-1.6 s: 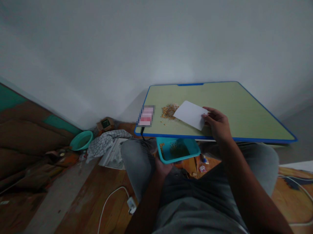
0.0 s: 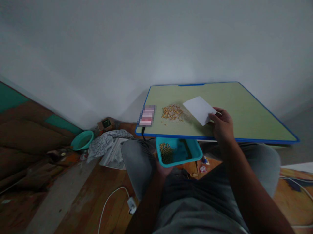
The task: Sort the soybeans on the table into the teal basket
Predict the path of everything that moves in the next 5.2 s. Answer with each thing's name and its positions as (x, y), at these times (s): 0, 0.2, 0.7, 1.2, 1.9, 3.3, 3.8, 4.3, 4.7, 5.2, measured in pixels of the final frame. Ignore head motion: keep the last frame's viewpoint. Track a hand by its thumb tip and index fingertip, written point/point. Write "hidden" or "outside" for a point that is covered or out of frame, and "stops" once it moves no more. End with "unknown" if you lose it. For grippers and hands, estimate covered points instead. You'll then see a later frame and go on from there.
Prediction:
white plastic scraper: (200, 110) (200, 110) (200, 110) (199, 110) (198, 110) (178, 115) (177, 117) stops
right hand: (209, 114)/(213, 110) (208, 114)/(213, 110) (208, 114)/(213, 110) (207, 114)/(213, 110) (206, 114)/(211, 109) (187, 116)/(187, 109) (186, 118)/(186, 110) (187, 118)/(185, 111) stops

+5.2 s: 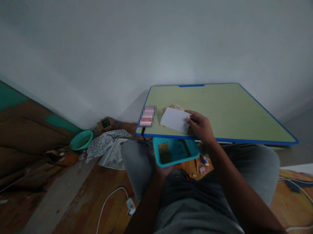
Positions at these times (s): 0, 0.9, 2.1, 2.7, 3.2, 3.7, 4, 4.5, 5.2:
white plastic scraper: (176, 120) (174, 124) (173, 121) (171, 125) (188, 111) (194, 107) (195, 108) (196, 110) (194, 111)
right hand: (185, 120)/(183, 112) (184, 122)/(182, 115) (183, 123)/(181, 111) (183, 124)/(179, 115) (198, 117)/(202, 108) (201, 112)/(205, 107) (203, 112)/(208, 107) (203, 113)/(208, 107) (200, 114)/(204, 107)

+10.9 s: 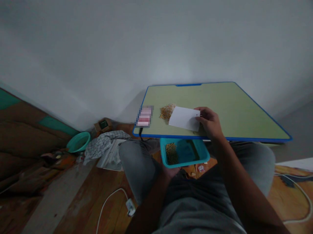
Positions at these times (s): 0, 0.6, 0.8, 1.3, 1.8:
white plastic scraper: (185, 118) (190, 118) (184, 122) (192, 118) (185, 123)
right hand: (195, 119)/(195, 111) (200, 118)/(199, 111) (194, 121)/(193, 115) (203, 116)/(203, 110) (196, 120)/(196, 116)

